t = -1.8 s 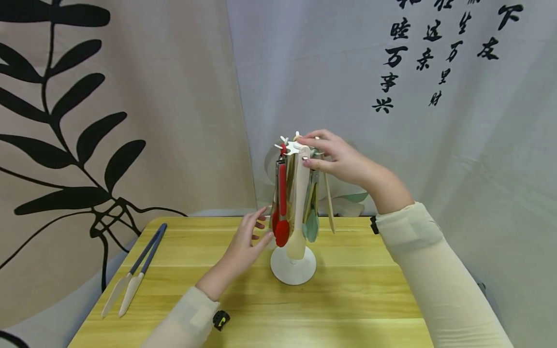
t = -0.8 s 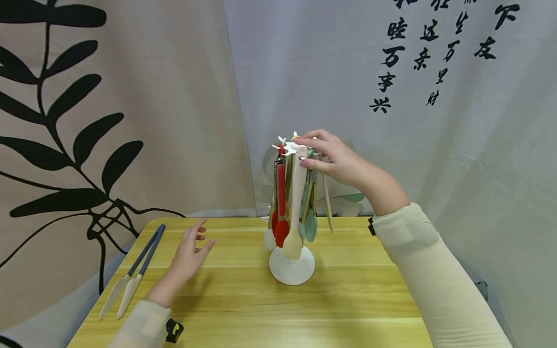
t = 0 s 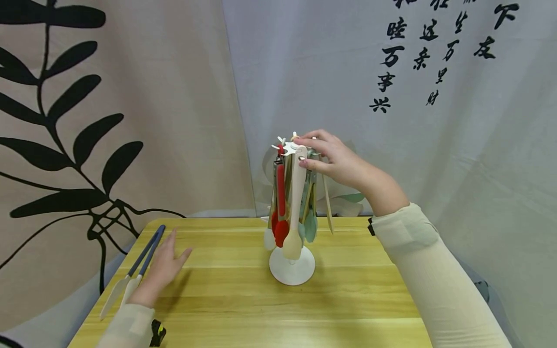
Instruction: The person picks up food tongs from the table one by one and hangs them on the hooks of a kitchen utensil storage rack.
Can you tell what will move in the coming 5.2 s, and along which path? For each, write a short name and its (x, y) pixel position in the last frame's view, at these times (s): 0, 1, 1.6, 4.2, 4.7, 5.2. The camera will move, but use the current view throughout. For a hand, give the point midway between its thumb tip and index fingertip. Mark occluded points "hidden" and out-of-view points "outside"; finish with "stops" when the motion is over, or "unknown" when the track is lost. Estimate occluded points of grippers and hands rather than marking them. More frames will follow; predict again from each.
blue tongs with white tips: (135, 271) (135, 271) (138, 268) (164, 250) (173, 230) (183, 217)
left hand: (180, 236) (153, 249) (137, 256) (156, 254) (165, 242) (177, 231)

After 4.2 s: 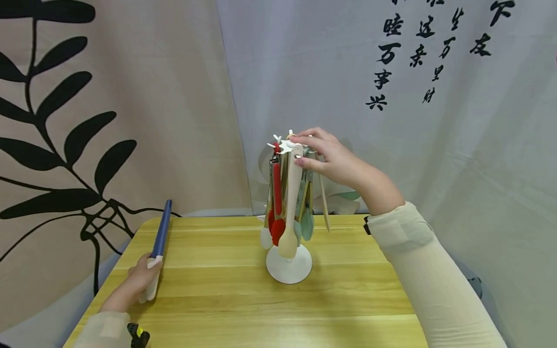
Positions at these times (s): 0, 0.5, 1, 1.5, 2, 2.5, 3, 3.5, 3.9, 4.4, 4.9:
blue tongs with white tips: (158, 251) (167, 231) (176, 217) (193, 208) (206, 203) (207, 197) (208, 190) (217, 189) (227, 189) (235, 189) (238, 189)
left hand: (151, 254) (160, 242) (172, 231) (189, 225) (200, 221) (202, 215) (204, 210) (212, 210) (219, 212) (226, 212) (228, 212)

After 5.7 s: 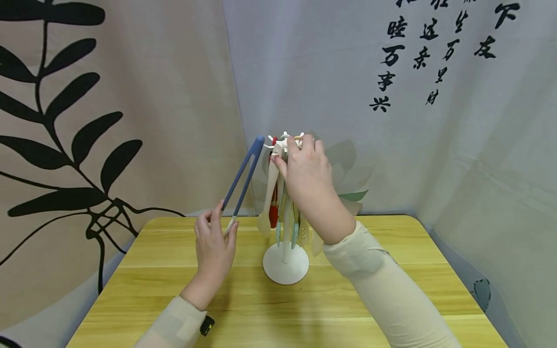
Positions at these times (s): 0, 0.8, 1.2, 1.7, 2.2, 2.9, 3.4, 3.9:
blue tongs with white tips: (238, 189) (241, 189) (244, 184) (251, 182) (259, 183) stops
left hand: (225, 211) (230, 212) (237, 208) (243, 207) (247, 209) (252, 203) (256, 202) (247, 206)

